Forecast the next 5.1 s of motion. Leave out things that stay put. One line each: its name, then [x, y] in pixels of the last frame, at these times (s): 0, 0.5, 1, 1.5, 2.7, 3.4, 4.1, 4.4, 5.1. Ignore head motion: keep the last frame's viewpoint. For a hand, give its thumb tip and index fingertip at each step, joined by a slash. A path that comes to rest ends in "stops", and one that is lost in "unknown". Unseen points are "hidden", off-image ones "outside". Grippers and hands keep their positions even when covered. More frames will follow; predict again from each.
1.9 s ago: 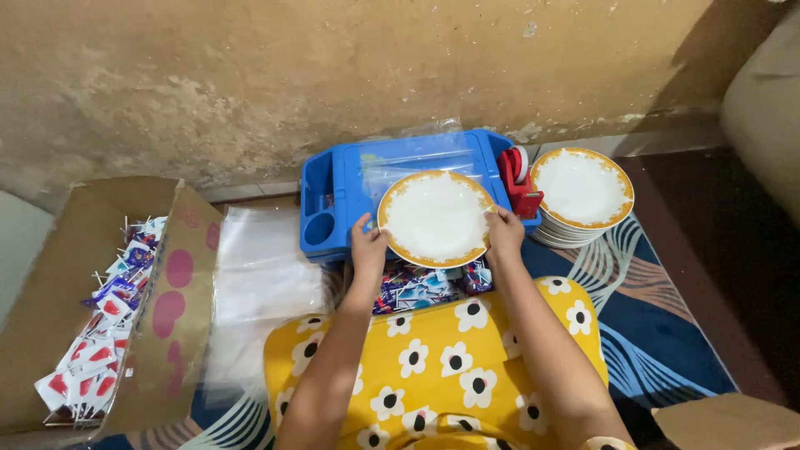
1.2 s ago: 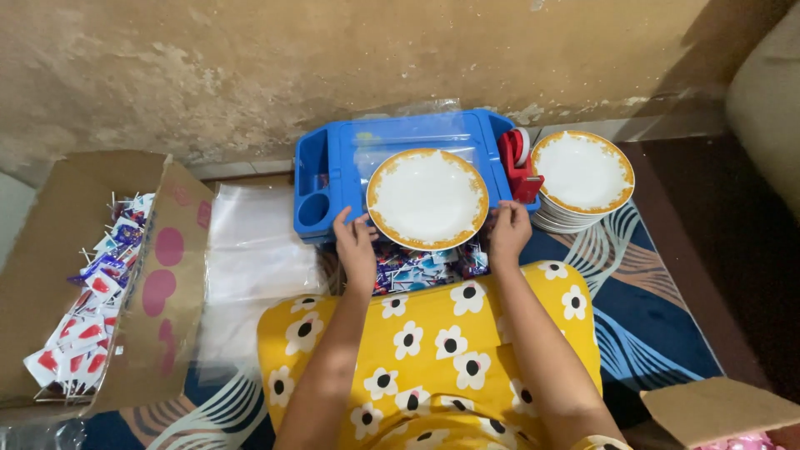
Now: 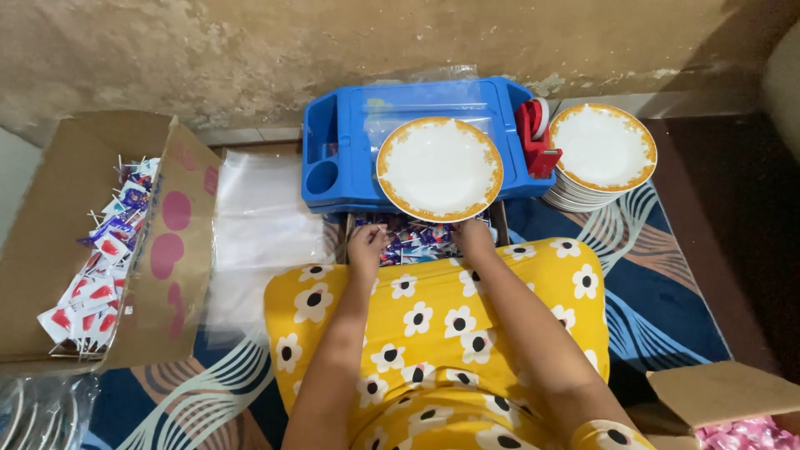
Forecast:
purple wrapped lollipop: hidden hidden [452, 203] [435, 152] [449, 155] stops
purple wrapped lollipop: hidden hidden hidden hidden [442, 247] [419, 186] [429, 159] stops
left hand: [384, 233]/[385, 227] [363, 256]/[368, 255] [365, 253]/[369, 253] [366, 253]/[369, 254] [417, 258]/[421, 252] [398, 193]/[398, 195] [432, 175]/[419, 165] [336, 206]/[342, 202] [405, 245]/[404, 246]
right hand: [457, 235]/[458, 232] [461, 241]/[459, 244] [484, 206]/[480, 204] [450, 171]/[454, 168] [485, 230]/[483, 228] [481, 231]/[484, 229] [481, 229]/[483, 229] [477, 228]/[479, 229] [473, 227]/[474, 228]

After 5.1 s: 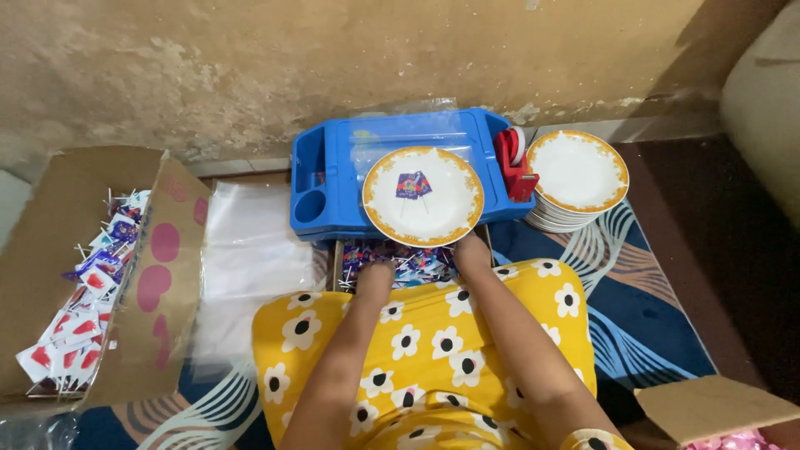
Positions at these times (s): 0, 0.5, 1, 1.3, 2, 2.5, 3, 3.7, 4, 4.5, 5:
purple wrapped lollipop: hidden [458, 254] [459, 197] [441, 183] [428, 179] stops
purple wrapped lollipop: hidden hidden hidden hidden hidden hidden [449, 263] [391, 189] [401, 182] stops
left hand: [389, 271]/[388, 272] [378, 283]/[376, 272] [377, 281]/[376, 277] [376, 277]/[376, 276] [377, 276]/[376, 275] [374, 272]/[376, 269] [424, 284]/[429, 278] [379, 204]/[376, 211] [393, 201]/[387, 199] [336, 219]/[338, 220] [382, 263]/[382, 258]
right hand: [455, 251]/[455, 252] [481, 264]/[478, 263] [493, 208]/[495, 203] [464, 201]/[468, 200] [456, 269]/[456, 270] [418, 268]/[413, 261] [443, 260]/[442, 262] [445, 263]/[446, 264] stops

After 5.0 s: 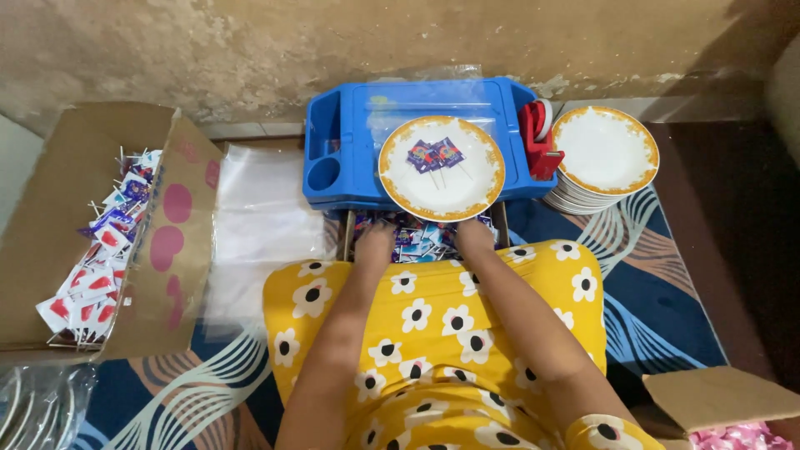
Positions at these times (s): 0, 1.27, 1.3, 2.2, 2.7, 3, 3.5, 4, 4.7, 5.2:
purple wrapped lollipop: hidden [465, 197] [465, 192] [452, 151] stops
purple wrapped lollipop: hidden hidden hidden hidden hidden hidden [425, 256] [421, 197] [421, 155] [414, 153]
left hand: [394, 236]/[394, 231] [365, 256]/[362, 238] [364, 257]/[363, 238] [361, 251]/[362, 254] [359, 251]/[359, 257] [375, 243]/[368, 247] [405, 254]/[403, 254] [404, 192]/[397, 200] [413, 174]/[405, 172] [352, 215]/[350, 213]
right hand: [461, 238]/[463, 237] [494, 198]/[497, 196] [494, 194]/[498, 192] [534, 170]/[535, 168] [466, 228]/[473, 228] [466, 240]/[467, 237] [454, 244]/[456, 239] [453, 247]/[458, 241] [451, 243]/[453, 239] [448, 238]/[457, 231]

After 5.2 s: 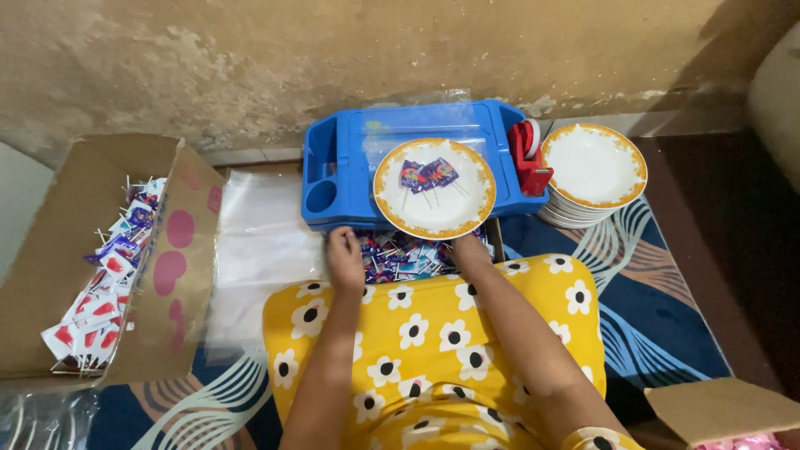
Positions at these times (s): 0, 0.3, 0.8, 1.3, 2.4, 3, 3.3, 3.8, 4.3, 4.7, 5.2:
purple wrapped lollipop: hidden hidden hidden [434, 227] [429, 167] stops
purple wrapped lollipop: hidden hidden hidden hidden hidden hidden hidden [449, 254] [407, 203] [402, 177] [400, 171]
left hand: [349, 236]/[348, 233] [383, 267]/[367, 264] [371, 266]/[377, 263] [374, 267]/[379, 263] [372, 268]/[374, 269] [375, 266]/[377, 265] [376, 266]/[377, 263] [414, 265]/[417, 262] [386, 217]/[384, 225] [384, 199]/[382, 205] [411, 201]/[395, 192]
right hand: [444, 255]/[454, 248] [449, 256]/[458, 254] [447, 254]/[445, 252] [474, 222]/[463, 217] [448, 177]/[453, 178] [479, 234]/[484, 238] [469, 238]/[474, 240] [475, 248]/[478, 249] [476, 254]/[479, 251] [477, 251]/[477, 251] [471, 250]/[476, 250]

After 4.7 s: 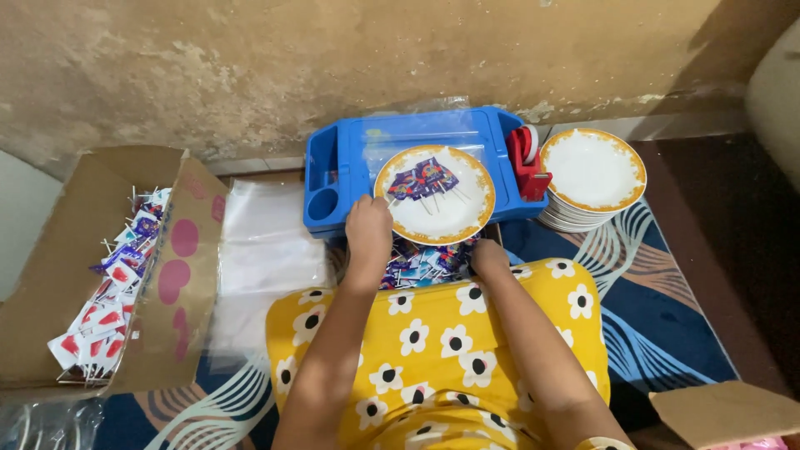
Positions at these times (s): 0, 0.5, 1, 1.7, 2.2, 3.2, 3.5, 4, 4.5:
purple wrapped lollipop: hidden hidden hidden hidden [415, 254] [444, 181] [447, 175] stops
left hand: [385, 208]/[383, 214] [412, 210]/[396, 201] [363, 261]/[361, 256] [372, 270]/[373, 272] [373, 270]/[374, 272] [376, 273]/[377, 276] [377, 270]/[379, 272] [380, 271]/[383, 271] [396, 276]/[396, 273]
right hand: [478, 259]/[479, 259] [473, 258]/[478, 257] [474, 256]/[477, 254] [458, 277]/[461, 263] [450, 261]/[449, 259] [460, 189]/[465, 190] [537, 205]/[528, 206] [474, 241]/[478, 245] [467, 227]/[462, 241]

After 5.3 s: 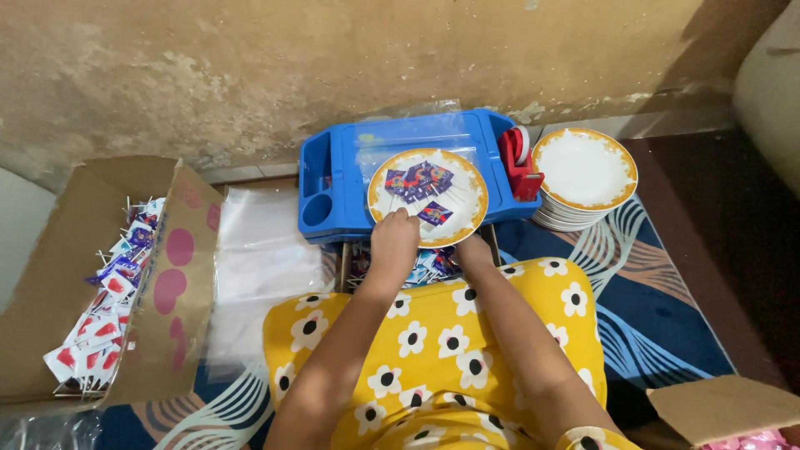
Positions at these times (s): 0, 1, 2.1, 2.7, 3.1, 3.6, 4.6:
purple wrapped lollipop: [434, 214] [436, 209] [399, 182] [393, 179] stops
left hand: [415, 223]/[413, 230] [418, 225]/[415, 226] [396, 202]/[392, 203] [295, 234]/[306, 229] [382, 266]/[378, 262] [382, 279]/[383, 278] [379, 278]/[378, 277]
right hand: [454, 246]/[455, 239] [455, 258]/[461, 250] [452, 259]/[457, 252] [449, 259]/[454, 255] [446, 256]/[449, 255] [445, 263]/[448, 255] [446, 224]/[448, 224]

